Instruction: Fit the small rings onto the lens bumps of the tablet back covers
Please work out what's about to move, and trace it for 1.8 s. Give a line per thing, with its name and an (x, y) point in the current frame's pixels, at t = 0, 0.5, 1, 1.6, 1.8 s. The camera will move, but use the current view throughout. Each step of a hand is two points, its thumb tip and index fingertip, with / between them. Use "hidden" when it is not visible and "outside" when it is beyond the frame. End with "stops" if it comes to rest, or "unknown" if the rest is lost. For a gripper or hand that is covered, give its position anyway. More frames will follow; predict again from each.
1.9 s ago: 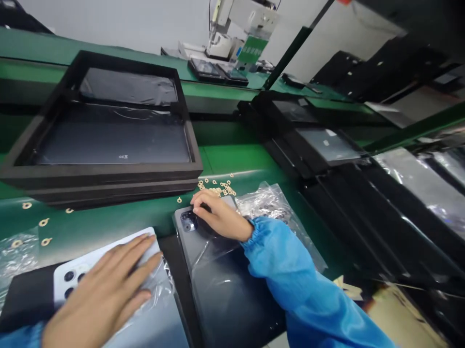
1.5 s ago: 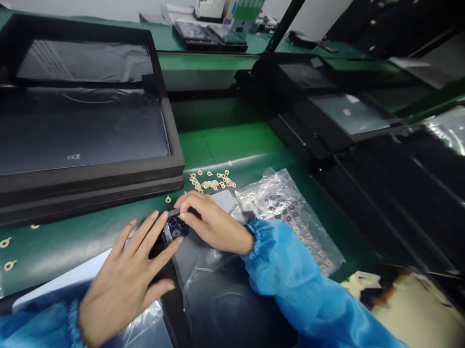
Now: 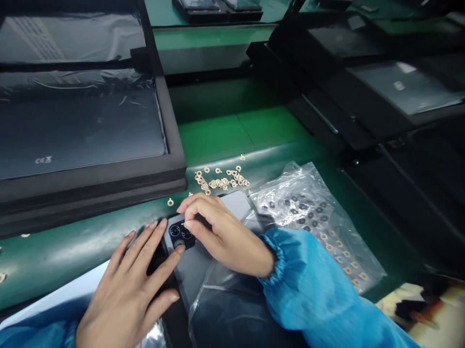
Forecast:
left hand: (174, 285)/(185, 248) (170, 285)/(186, 258) (177, 292)/(181, 247) (175, 292)/(187, 255) (174, 291)/(186, 256)
right hand: (190, 219)/(188, 226) (182, 227)/(182, 236) (182, 224)/(181, 233) (181, 236)/(178, 242) (183, 233)/(174, 234)

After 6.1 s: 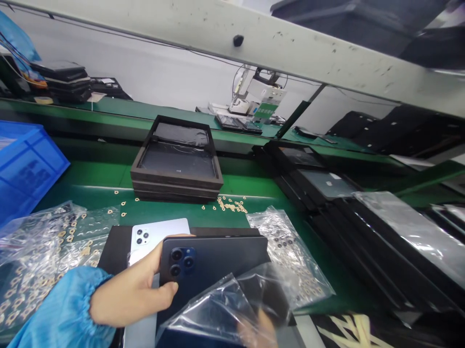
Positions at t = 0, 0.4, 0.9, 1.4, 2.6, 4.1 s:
dark gray tablet back cover: (217, 300) (218, 303) (222, 306) (221, 300) (207, 291) (253, 279)
left hand: (174, 282)/(191, 237) (174, 282)/(189, 240) (175, 280)/(187, 241) (172, 250)/(166, 207) (178, 248)/(190, 228) (136, 229)/(138, 218)

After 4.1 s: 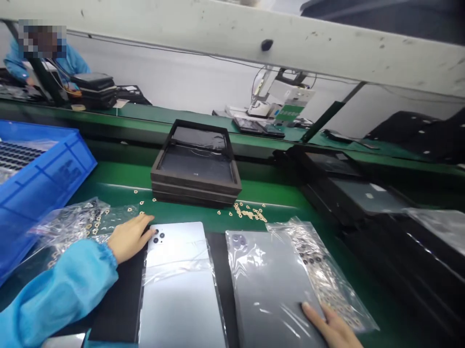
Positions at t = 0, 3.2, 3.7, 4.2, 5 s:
light blue tablet back cover: (179, 290) (176, 310) (171, 309) (181, 316) (183, 318)
left hand: (154, 228)/(156, 217) (151, 275)/(160, 244) (144, 270)/(159, 243) (142, 274)/(157, 247) (139, 280)/(157, 253)

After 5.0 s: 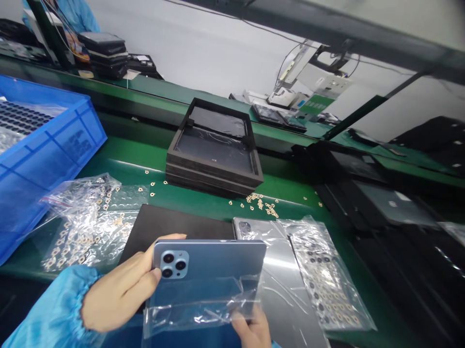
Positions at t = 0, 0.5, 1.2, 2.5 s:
light blue tablet back cover: (204, 304) (203, 302) (201, 301) (181, 257)
left hand: (158, 262)/(174, 236) (157, 262)/(172, 235) (157, 259)/(172, 232) (184, 220)/(197, 204)
right hand: (228, 304)/(225, 304) (229, 304)/(222, 297) (227, 303)/(219, 295) (207, 277)/(201, 274)

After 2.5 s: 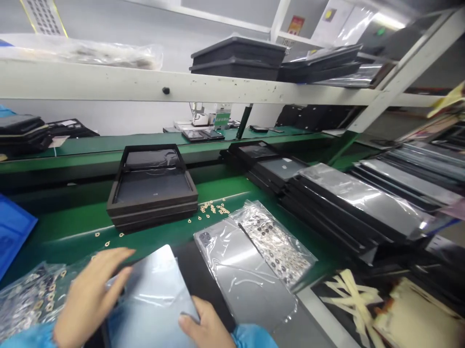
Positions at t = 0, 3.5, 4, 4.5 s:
dark gray tablet back cover: (243, 273) (192, 166) (167, 154) (152, 156)
light blue tablet back cover: (151, 314) (128, 168) (139, 202) (144, 185)
flat black foam sheet: (195, 280) (160, 171) (151, 196) (146, 206)
right hand: (182, 318)/(178, 319) (214, 169)/(209, 170) (189, 139)/(187, 141) (167, 144)/(168, 142)

